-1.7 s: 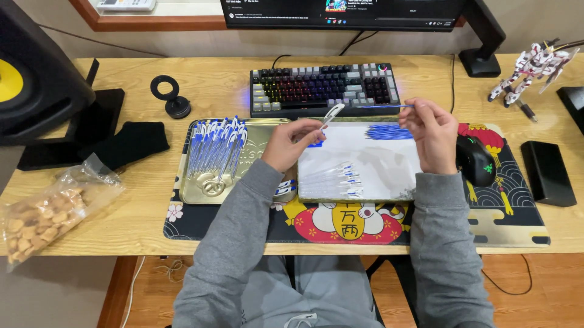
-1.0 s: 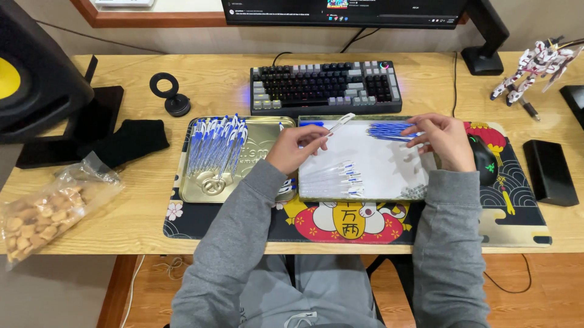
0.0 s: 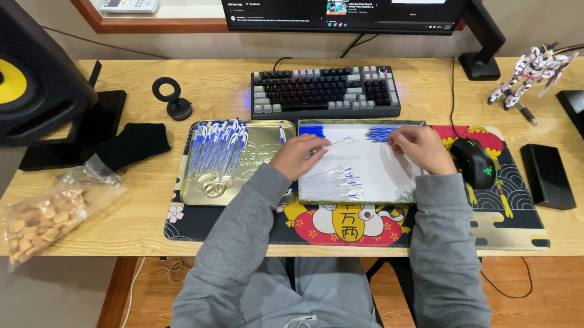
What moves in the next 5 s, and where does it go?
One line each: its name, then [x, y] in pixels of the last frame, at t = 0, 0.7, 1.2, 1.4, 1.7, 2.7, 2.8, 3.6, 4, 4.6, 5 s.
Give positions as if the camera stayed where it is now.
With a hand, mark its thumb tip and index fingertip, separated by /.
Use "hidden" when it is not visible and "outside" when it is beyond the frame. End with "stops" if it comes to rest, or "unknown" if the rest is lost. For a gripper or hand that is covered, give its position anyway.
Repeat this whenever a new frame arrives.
clear pen barrel with white clip: [332, 145] [334, 148] [336, 151] [336, 149] [338, 140] [332, 170] [333, 170] [324, 170] [325, 170] [324, 171] [331, 169]
left hand: [325, 151]/[331, 144] [327, 145]/[331, 145] [331, 145]/[334, 149] [330, 144]/[335, 148] [330, 145]/[333, 140] [336, 172]/[334, 171] [335, 172]/[334, 171] [327, 175]/[330, 174] [327, 173]/[330, 172] [330, 169]/[325, 175] [331, 168]/[324, 171]
right hand: [392, 137]/[387, 142] [359, 157]/[353, 147] [359, 160]/[354, 155] [357, 160]/[352, 154] [366, 154]/[357, 150] [419, 194]/[413, 198] [413, 193]/[412, 197] [331, 166]/[326, 163] [333, 170]/[329, 171] [333, 167]/[332, 178] [339, 157]/[336, 162]

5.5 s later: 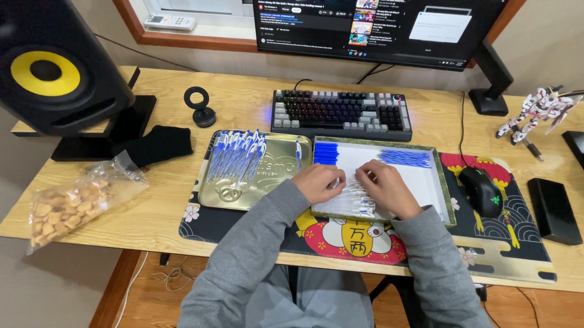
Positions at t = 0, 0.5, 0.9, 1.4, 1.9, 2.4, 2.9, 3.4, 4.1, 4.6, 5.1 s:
clear click pen with white clip: [298, 157] [298, 157] [298, 157] [299, 159] [300, 146] [331, 144] [324, 142] [328, 145] [334, 150] [311, 142] [326, 156]
blue pen plunger: hidden hidden hidden hidden hidden hidden hidden hidden [359, 149] [375, 131] [355, 136]
left hand: [343, 187]/[339, 186] [342, 184]/[344, 185] [342, 181]/[337, 188] [305, 149]/[294, 152] [301, 151]/[299, 147] [330, 149]/[334, 142] [326, 146]/[333, 135] [327, 152]/[330, 136] [333, 155]/[345, 146] [316, 143]/[321, 143] [327, 158]/[333, 155]
right hand: [357, 173]/[357, 175] [366, 170]/[361, 182] [364, 173]/[360, 177] [366, 174]/[363, 179] [360, 152]/[352, 154] [329, 162]/[328, 173] [323, 170]/[328, 180] [317, 177]/[327, 184] [358, 137]/[357, 168] [389, 127]/[377, 147] [336, 159]/[335, 141]

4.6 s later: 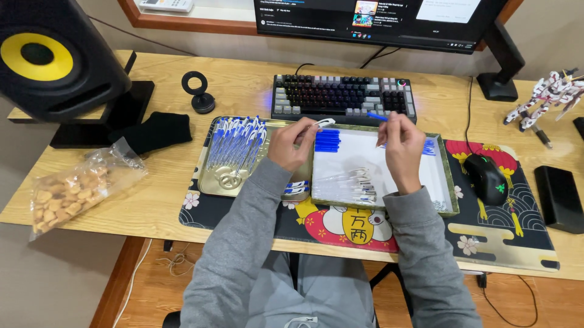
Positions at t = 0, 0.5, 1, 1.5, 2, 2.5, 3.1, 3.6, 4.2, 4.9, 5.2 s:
clear click pen with white clip: [312, 128] [327, 143] [339, 140] [348, 127] [347, 130] [347, 126] [334, 132] [339, 127] [340, 125] stops
blue pen plunger: [379, 117] [358, 123] [342, 127] [330, 131] [329, 134] [327, 131] [327, 131] [327, 131] [327, 131] hidden hidden
thin blue ink refill: hidden hidden hidden hidden hidden hidden hidden [356, 129] [400, 117] [410, 121] [412, 133]
left hand: [317, 130]/[322, 130] [329, 145]/[335, 142] [328, 143]/[329, 139] [328, 136]/[329, 133] [324, 131]/[324, 130] [316, 119]/[330, 113] [326, 114]/[326, 112] [322, 125]/[323, 117] [324, 130]/[330, 126] stops
right hand: [393, 113]/[380, 134] [338, 147]/[337, 128] [360, 127]/[358, 126] [377, 118]/[373, 115] [373, 119]/[369, 116] [374, 119]/[371, 115] [344, 149]/[340, 139] [377, 134]/[372, 129] [420, 113]/[412, 111] [424, 118]/[418, 118] [413, 128]/[409, 132]

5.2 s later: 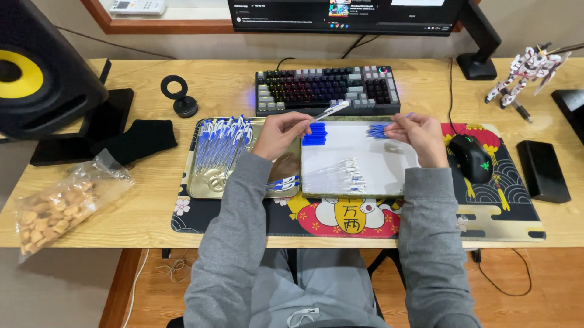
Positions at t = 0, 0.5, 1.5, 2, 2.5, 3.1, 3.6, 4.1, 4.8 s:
clear click pen with white clip: [323, 115] [324, 116] [325, 119] [326, 122] [327, 124] [327, 125] [327, 126] [328, 126] [329, 132]
thin blue ink refill: [397, 119] [397, 126] [386, 130] stops
left hand: [307, 123]/[313, 119] [308, 124]/[314, 120] [309, 126]/[314, 121] [310, 128]/[316, 124] [311, 129]/[317, 125] [310, 131]/[317, 127] [312, 132]/[318, 127] [311, 132]/[318, 129] [315, 136]/[321, 132]
right hand: [397, 115]/[394, 119] [401, 123]/[416, 115] [382, 131]/[378, 135] [382, 130]/[380, 133] [384, 133]/[383, 140] [387, 133]/[389, 147] [389, 134]/[386, 141] stops

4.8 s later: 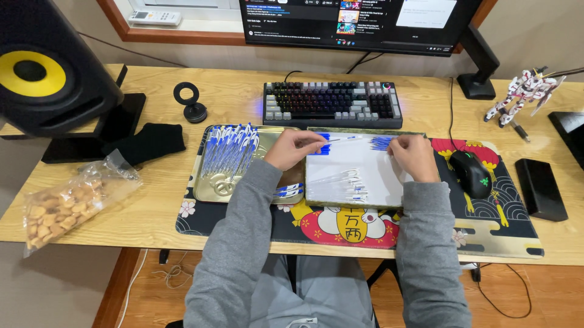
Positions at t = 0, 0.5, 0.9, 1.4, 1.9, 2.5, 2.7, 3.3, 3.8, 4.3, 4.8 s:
clear click pen with white clip: [335, 140] [339, 144] [343, 145] [344, 148] [344, 162] [340, 173] stops
clear click pen with white clip: hidden hidden hidden hidden hidden hidden hidden hidden hidden [246, 133] [266, 131]
left hand: [322, 144]/[327, 140] [325, 146]/[329, 139] [331, 144]/[338, 139] [336, 150]/[340, 148] [339, 164]/[339, 158] [334, 177]/[334, 178] [332, 180]/[331, 178] [334, 175]/[334, 171] [327, 149]/[325, 151] [263, 143]/[256, 138] [270, 121]/[268, 124]
right hand: [392, 145]/[387, 155] [384, 134]/[376, 143] [358, 156]/[352, 146] [361, 158]/[353, 150] [407, 166]/[396, 170] [402, 173]/[396, 176] [373, 163]/[373, 164] [349, 162]/[354, 164] [349, 152]/[356, 161] [352, 150]/[357, 161] [357, 146]/[364, 166]

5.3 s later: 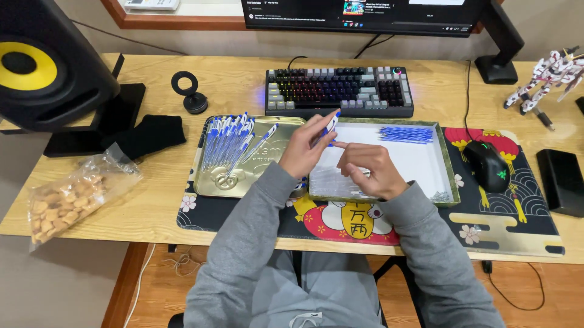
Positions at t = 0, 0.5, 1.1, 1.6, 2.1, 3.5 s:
clear click pen with white clip: [328, 129] [335, 133] [338, 133] [332, 131] [331, 133] [304, 145]
left hand: [334, 134]/[338, 111] [331, 137]/[345, 121] [333, 141]/[344, 120] [326, 138]/[338, 117] [322, 146]/[335, 118] [305, 144]/[318, 144]
right hand: [345, 164]/[343, 179] [348, 163]/[348, 174] [330, 163]/[340, 176] [331, 161]/[337, 175] [325, 159]/[332, 178] [394, 113]/[383, 139]

